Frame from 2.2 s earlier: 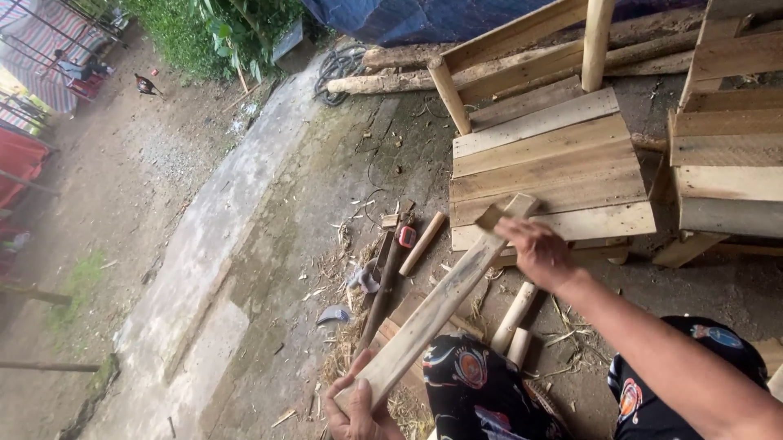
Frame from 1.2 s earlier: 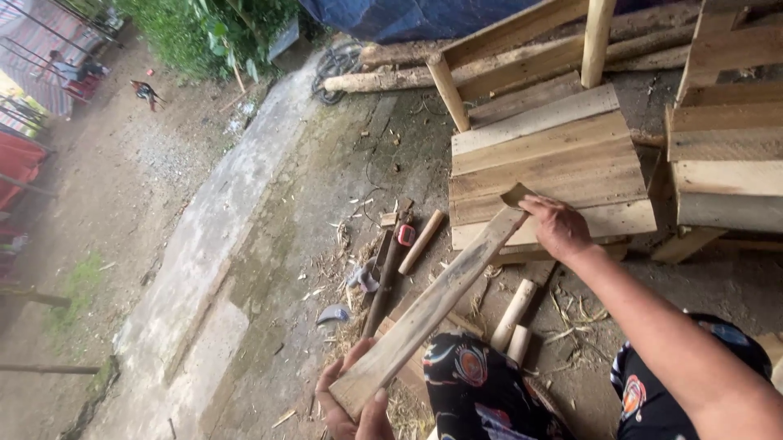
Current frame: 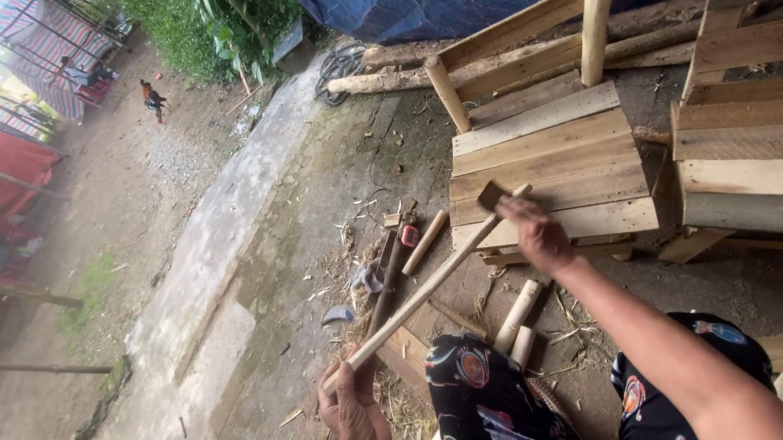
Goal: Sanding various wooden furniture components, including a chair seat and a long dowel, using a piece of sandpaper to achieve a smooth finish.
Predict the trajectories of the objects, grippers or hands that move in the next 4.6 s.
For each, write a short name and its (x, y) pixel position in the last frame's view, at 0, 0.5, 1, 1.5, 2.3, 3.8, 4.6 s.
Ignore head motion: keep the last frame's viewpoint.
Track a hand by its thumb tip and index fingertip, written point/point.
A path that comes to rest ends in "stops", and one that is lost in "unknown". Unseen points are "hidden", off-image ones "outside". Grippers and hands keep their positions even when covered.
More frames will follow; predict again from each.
piece of sandpaper: (495, 198) (487, 207) (427, 270) (391, 306) (377, 339) (491, 187) (517, 168)
left hand: (344, 371)/(338, 367) (343, 369)/(345, 369) (351, 370)/(350, 365) (356, 368)/(363, 346) (397, 363)/(374, 350) (366, 371)/(355, 349) (366, 376)/(359, 350)
right hand: (522, 223)/(503, 214) (507, 230)/(485, 223) (458, 295)/(437, 283) (432, 330)/(408, 318) (430, 358)/(396, 346) (519, 202)/(500, 198) (530, 183)/(517, 181)

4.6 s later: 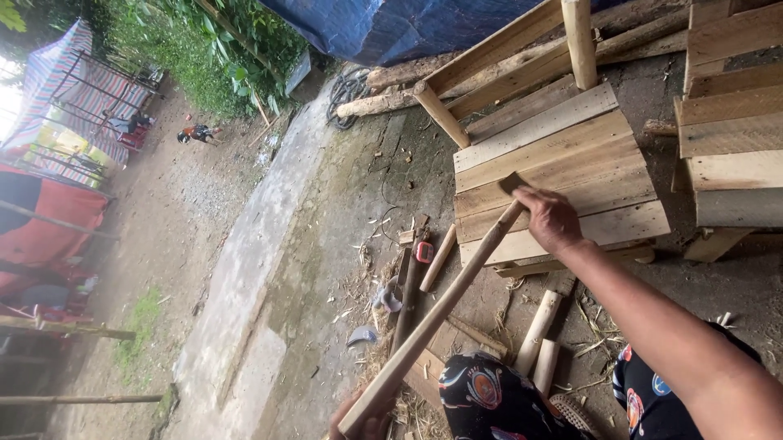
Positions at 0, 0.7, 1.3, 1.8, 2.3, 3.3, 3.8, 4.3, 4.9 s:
long narrow wooden slat: (437, 314) (432, 315) (477, 307) (469, 316) (462, 319) (473, 300) (465, 312) (469, 312) (476, 311)
piece of sandpaper: (514, 186) (485, 223) (440, 368) (413, 394) (462, 293) (549, 180) (477, 282) (465, 286) (561, 182)
left hand: (376, 419)/(367, 391) (386, 416)/(369, 383) (422, 409)/(405, 376) (374, 413)/(397, 359) (398, 405)/(399, 383) (387, 398)/(396, 376) (369, 406)/(389, 364) (375, 409)/(396, 378) (379, 411)/(402, 382)
right hand: (528, 200)/(515, 199) (509, 245)/(490, 235) (474, 381)/(452, 376) (445, 421)/(426, 410) (501, 325)/(473, 305) (569, 199)/(549, 196) (522, 307)/(484, 294) (512, 301)/(473, 295) (573, 195)/(565, 201)

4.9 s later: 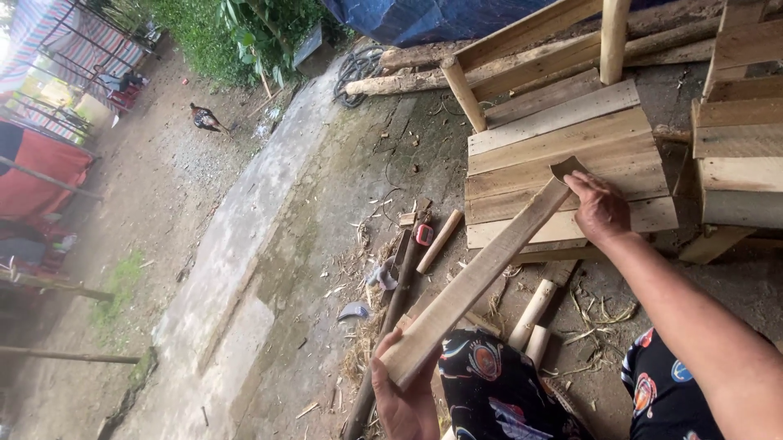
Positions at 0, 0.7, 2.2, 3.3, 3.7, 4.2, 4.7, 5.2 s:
long narrow wooden slat: (478, 276) (476, 271) (478, 258) (477, 241) (464, 243) (466, 247) (447, 247) (459, 313)
piece of sandpaper: (568, 170) (432, 304) (456, 270) (448, 264) (507, 194) (562, 158) (539, 185) (609, 204)
left hand: (375, 361)/(400, 338) (373, 358)/(393, 327) (366, 336)/(394, 322) (376, 326)/(396, 304) (364, 325)/(389, 307) (367, 331)/(389, 304) (405, 272)/(385, 272) (441, 279)/(416, 275)
right hand: (578, 183)/(568, 190) (485, 317)/(446, 313) (489, 294)/(465, 284) (478, 285)/(458, 276) (525, 213)/(505, 199) (574, 182)/(557, 166) (561, 210)/(546, 188) (628, 228)/(628, 193)

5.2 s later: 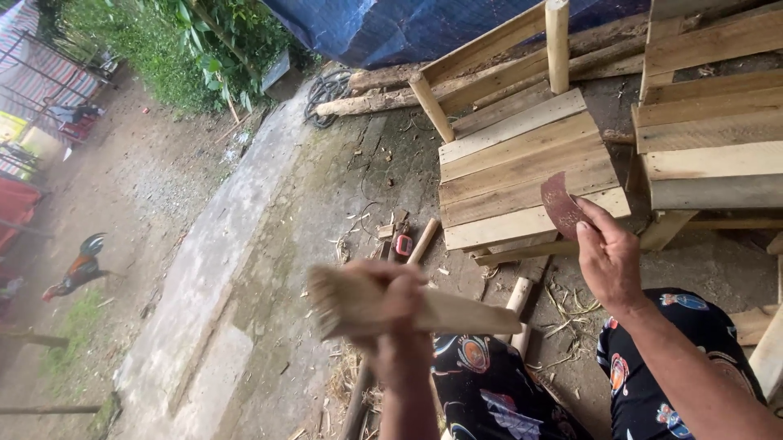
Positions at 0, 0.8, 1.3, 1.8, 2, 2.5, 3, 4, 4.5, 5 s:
long narrow wooden slat: (428, 310) (531, 266) (529, 260) (511, 254) (526, 269) (519, 257) (514, 279) (474, 306) (440, 278) (470, 262)
piece of sandpaper: (563, 207) (521, 228) (510, 222) (533, 250) (514, 234) (530, 276) (506, 244) (598, 279) (590, 276) (581, 292)
left hand: (410, 281)/(387, 278) (539, 247)/(537, 242) (555, 256)/(539, 246) (543, 263)/(521, 256) (544, 255)/(533, 241) (535, 254)/(532, 253) (550, 266)/(529, 256) (441, 297)/(433, 292) (344, 320)/(341, 318) (390, 310)/(398, 317)
right hand: (580, 227)/(577, 196) (561, 263)/(523, 248) (551, 262)/(516, 241) (595, 297)/(547, 270) (554, 267)/(515, 251) (593, 317)/(543, 284) (532, 283)/(500, 266) (626, 301)/(605, 274) (627, 291)/(612, 269) (610, 301)/(599, 284)

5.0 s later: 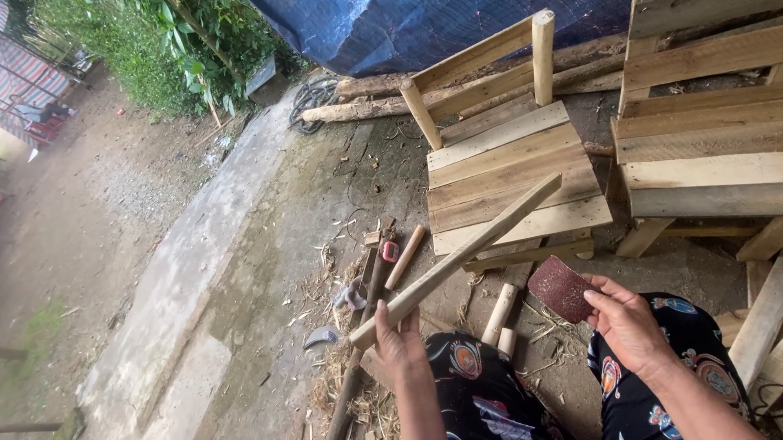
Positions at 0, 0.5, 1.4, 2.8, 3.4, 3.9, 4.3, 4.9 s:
long narrow wooden slat: (458, 259) (463, 263) (510, 251) (499, 273) (488, 273) (486, 274) (488, 271) (481, 283)
piece of sandpaper: (563, 288) (559, 269) (511, 292) (560, 240) (489, 254) (480, 252) (569, 187) (509, 212)
left hand: (378, 307)/(386, 314) (385, 315)/(391, 313) (394, 333)/(411, 318) (422, 362)/(432, 346) (387, 358)/(422, 330) (422, 357)/(418, 330) (423, 359)/(420, 332) (420, 376)/(414, 346)
right hand: (590, 297)/(580, 280) (582, 280)/(575, 263) (540, 289)/(531, 275) (580, 247)/(576, 237) (507, 278)/(488, 271) (500, 260)/(486, 265) (573, 199)/(563, 199) (533, 224)/(514, 224)

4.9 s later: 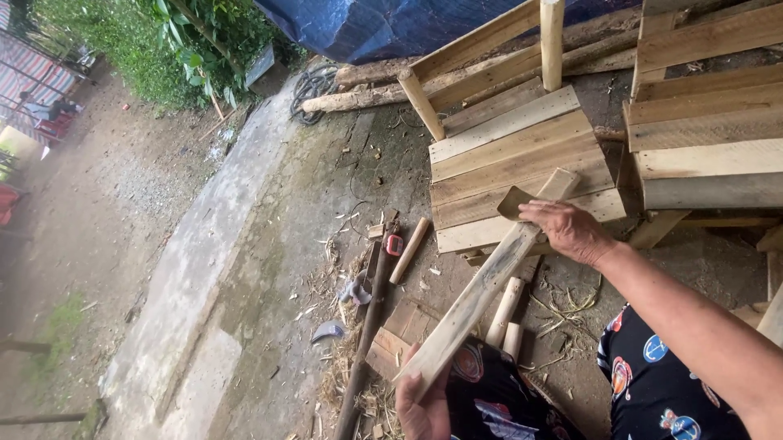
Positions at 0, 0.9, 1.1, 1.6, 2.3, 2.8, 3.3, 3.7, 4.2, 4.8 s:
piece of sandpaper: (516, 204) (552, 165) (556, 177) (555, 177) (547, 187) (548, 173) (544, 180) (529, 199) (521, 195) (531, 184)
right hand: (542, 217)/(521, 217) (565, 181)/(552, 177) (568, 178)/(562, 168) (563, 184)/(575, 164) (558, 186)/(549, 180) (560, 176)/(559, 172) (560, 185)/(546, 177) (547, 209)/(537, 199) (525, 206)/(517, 201) (543, 197)/(531, 197)

